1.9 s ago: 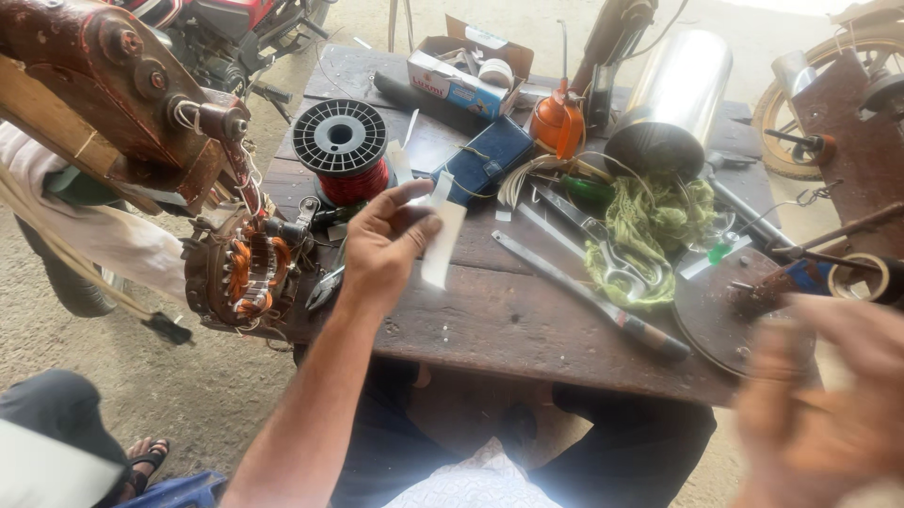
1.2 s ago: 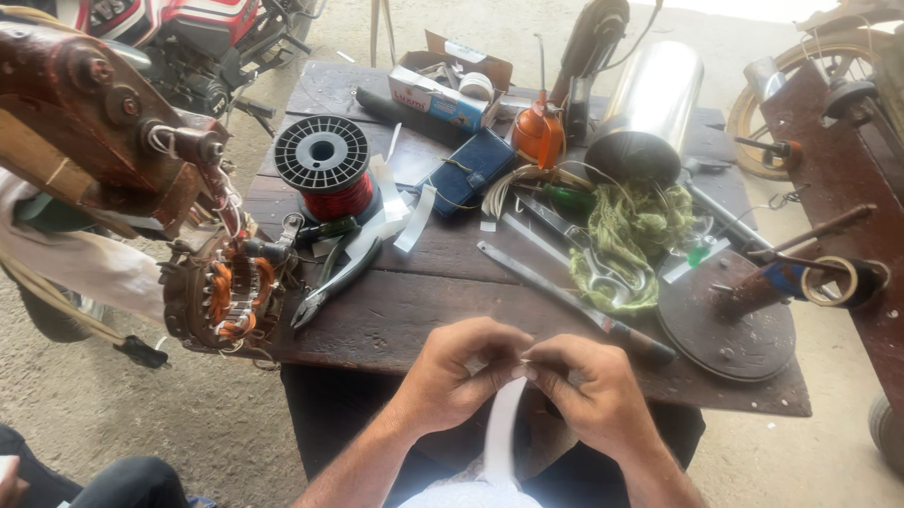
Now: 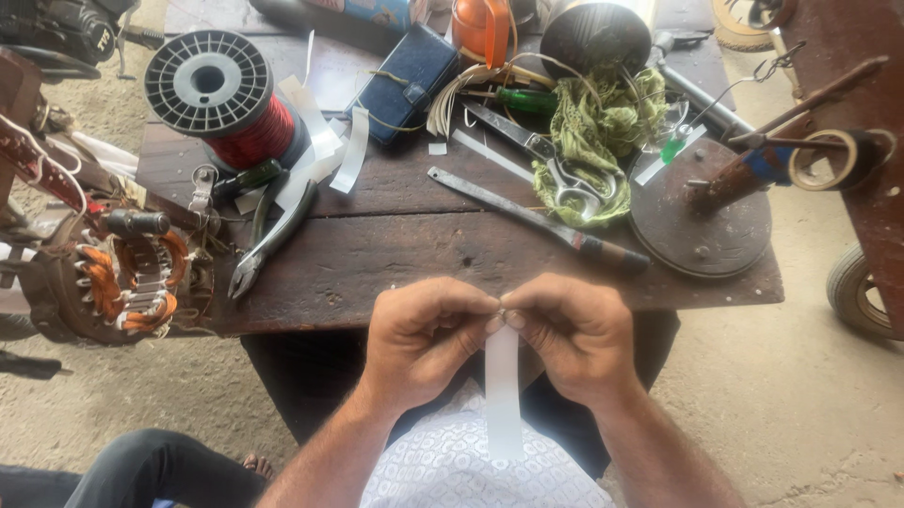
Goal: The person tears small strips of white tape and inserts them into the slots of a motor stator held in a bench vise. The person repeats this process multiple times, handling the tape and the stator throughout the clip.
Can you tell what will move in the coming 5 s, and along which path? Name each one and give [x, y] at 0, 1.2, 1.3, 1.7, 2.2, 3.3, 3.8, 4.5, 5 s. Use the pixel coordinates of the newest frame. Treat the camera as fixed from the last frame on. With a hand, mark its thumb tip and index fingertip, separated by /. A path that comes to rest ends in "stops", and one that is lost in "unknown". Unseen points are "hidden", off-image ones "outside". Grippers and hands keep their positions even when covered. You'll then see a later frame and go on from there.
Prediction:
white insulating tape strip: [503, 384] [470, 411] [473, 413] [483, 356] [492, 364] [498, 353] [496, 373] [510, 388] [518, 398]
left hand: [496, 326]/[496, 313] [473, 360]/[479, 362] [475, 362]/[479, 359] [488, 350]/[482, 337] [492, 341]/[485, 345] [475, 312]/[475, 279] [479, 320]/[486, 316] [488, 333]/[490, 322] [498, 340]/[494, 334]
right hand: [511, 319]/[507, 306] [493, 360]/[485, 350] [489, 363]/[485, 357] [496, 343]/[488, 325] [505, 335]/[499, 329] [503, 317]/[498, 280] [500, 321]/[486, 305] [503, 331]/[498, 316] [507, 336]/[505, 329]

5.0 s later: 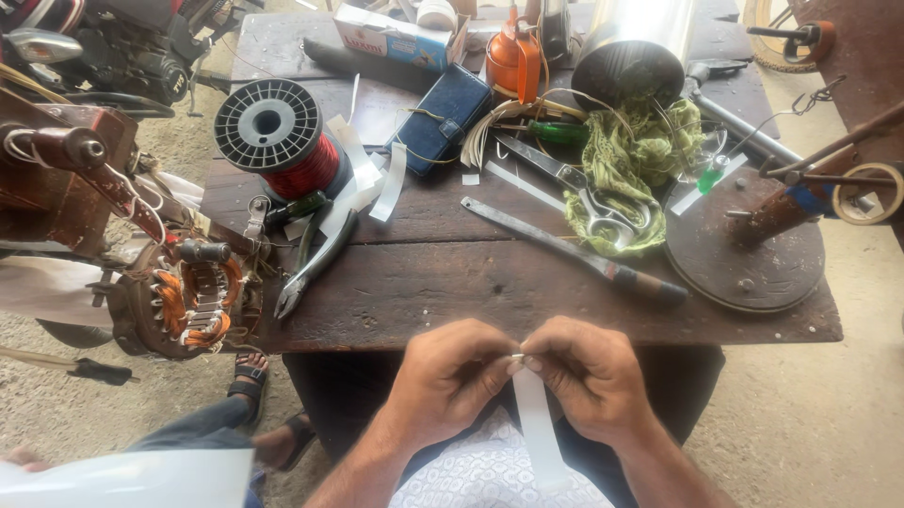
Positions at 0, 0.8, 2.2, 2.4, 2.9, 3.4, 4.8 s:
white insulating tape strip: [537, 423] [479, 387] [498, 327] [501, 322] [518, 316] outside hidden
left hand: [516, 364]/[513, 357] [470, 337]/[479, 343] [493, 335]/[501, 326] [489, 327]/[491, 307] [491, 332]/[495, 325] [550, 334]/[557, 295] [505, 322]/[511, 297]
right hand: [526, 360]/[525, 353] [516, 340]/[504, 328] [526, 330]/[516, 308] [513, 321]/[508, 312] [529, 336]/[526, 310] outside outside

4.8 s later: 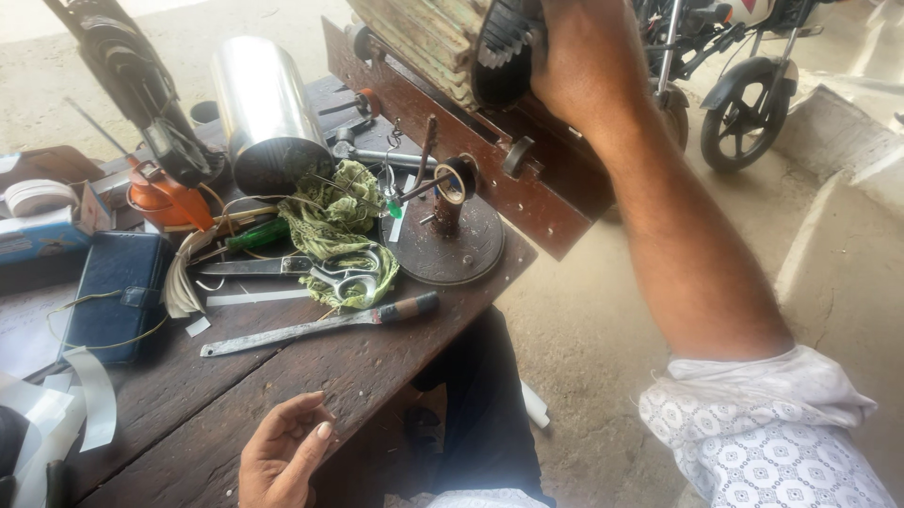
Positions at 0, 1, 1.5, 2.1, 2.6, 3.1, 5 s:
left hand: [324, 430]/[319, 400] [319, 431]/[313, 401] [317, 430]/[313, 403] [318, 431]/[313, 404] [315, 431]/[311, 403] [315, 432]/[311, 402] [89, 461]/[80, 450]
right hand: [546, 36]/[539, 6] [556, 48]/[559, 46] [565, 56]/[567, 56] [553, 22]/[555, 19] [544, 29]/[539, 14] [546, 181]/[566, 154] unknown

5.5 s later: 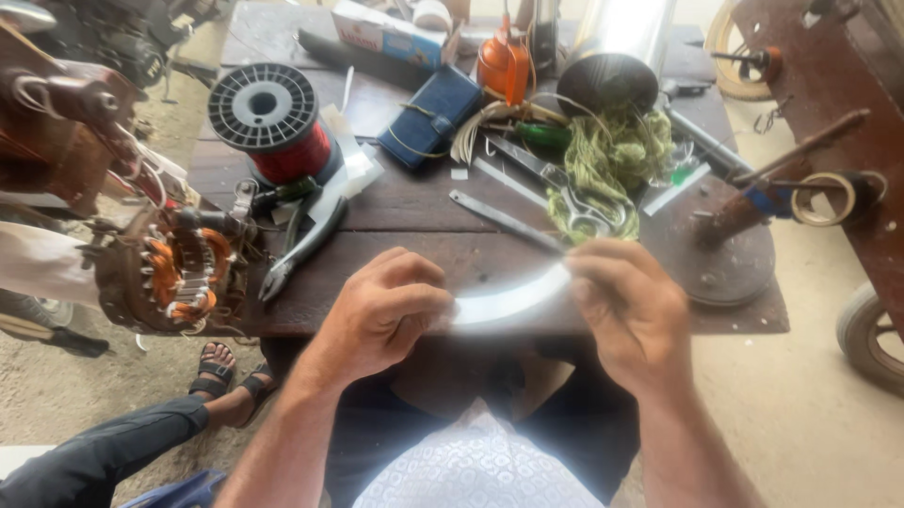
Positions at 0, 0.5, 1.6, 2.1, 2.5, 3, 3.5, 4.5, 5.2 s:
white insulating tape strip: [511, 301] [499, 317] [520, 360] [514, 355] [488, 334] [530, 402] [513, 345] [567, 360] [583, 316]
left hand: [442, 307]/[448, 309] [490, 323]/[499, 300] [516, 337]/[518, 327] [517, 345]/[512, 343] [495, 331]/[486, 333] [508, 365]/[512, 365] [516, 346]/[506, 352] [537, 352]/[540, 335] [557, 332]/[562, 321]
right hand: [577, 283]/[571, 269] [512, 326]/[510, 306] [531, 335]/[528, 321] [523, 343]/[521, 339] [521, 321]/[522, 318] [527, 362]/[527, 353] [528, 347]/[523, 339] [556, 342]/[553, 323] [606, 351]/[612, 317]

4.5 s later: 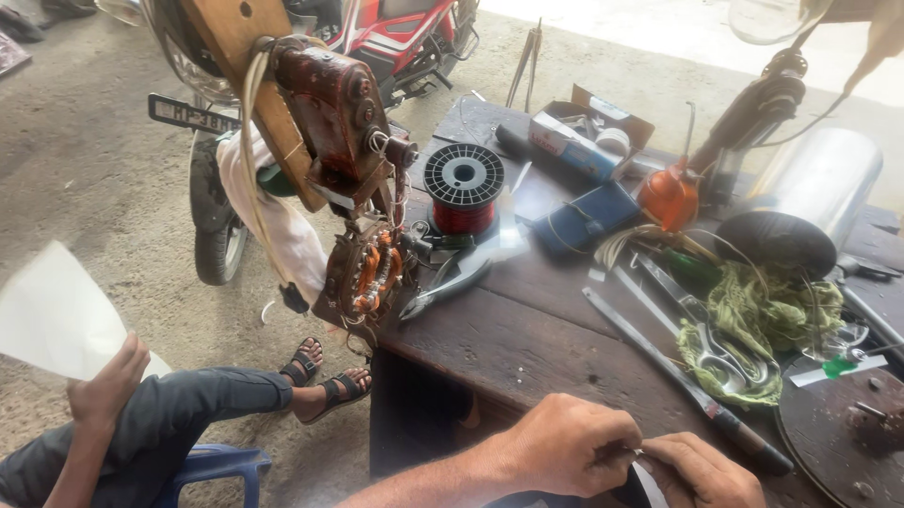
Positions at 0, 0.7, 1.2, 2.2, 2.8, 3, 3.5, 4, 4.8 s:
white insulating tape strip: [648, 484] [685, 441] outside hidden hidden outside outside outside outside
left hand: [621, 459]/[630, 442] [649, 447]/[656, 438] [650, 477]/[660, 461] [562, 402]/[567, 391] [553, 391]/[559, 380] [551, 392]/[557, 382] [547, 393]/[553, 382] stops
right hand: [639, 460]/[641, 439] [703, 487]/[719, 452] outside outside outside outside outside outside outside

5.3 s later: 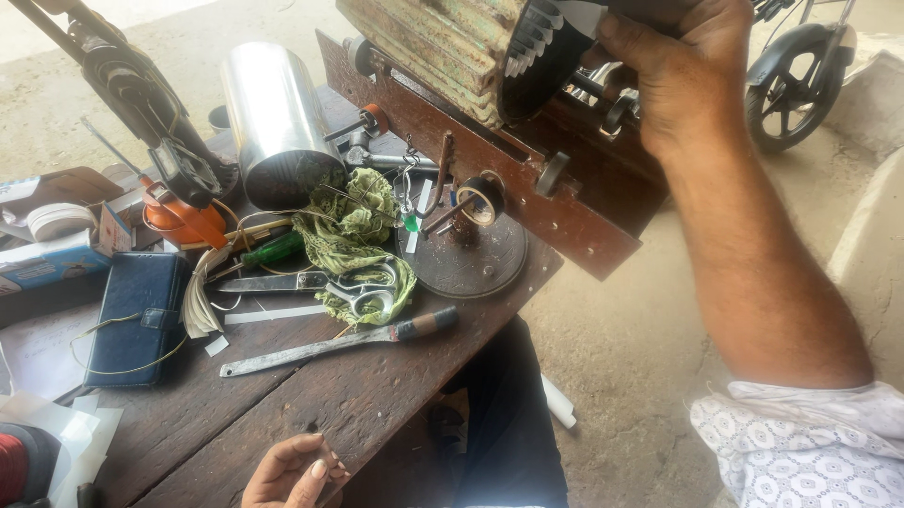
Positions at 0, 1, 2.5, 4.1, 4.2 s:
right hand: [601, 19]/outside [601, 16]/[587, 26] [588, 39]/[598, 44] [577, 24]/[588, 1] [584, 9]/outside

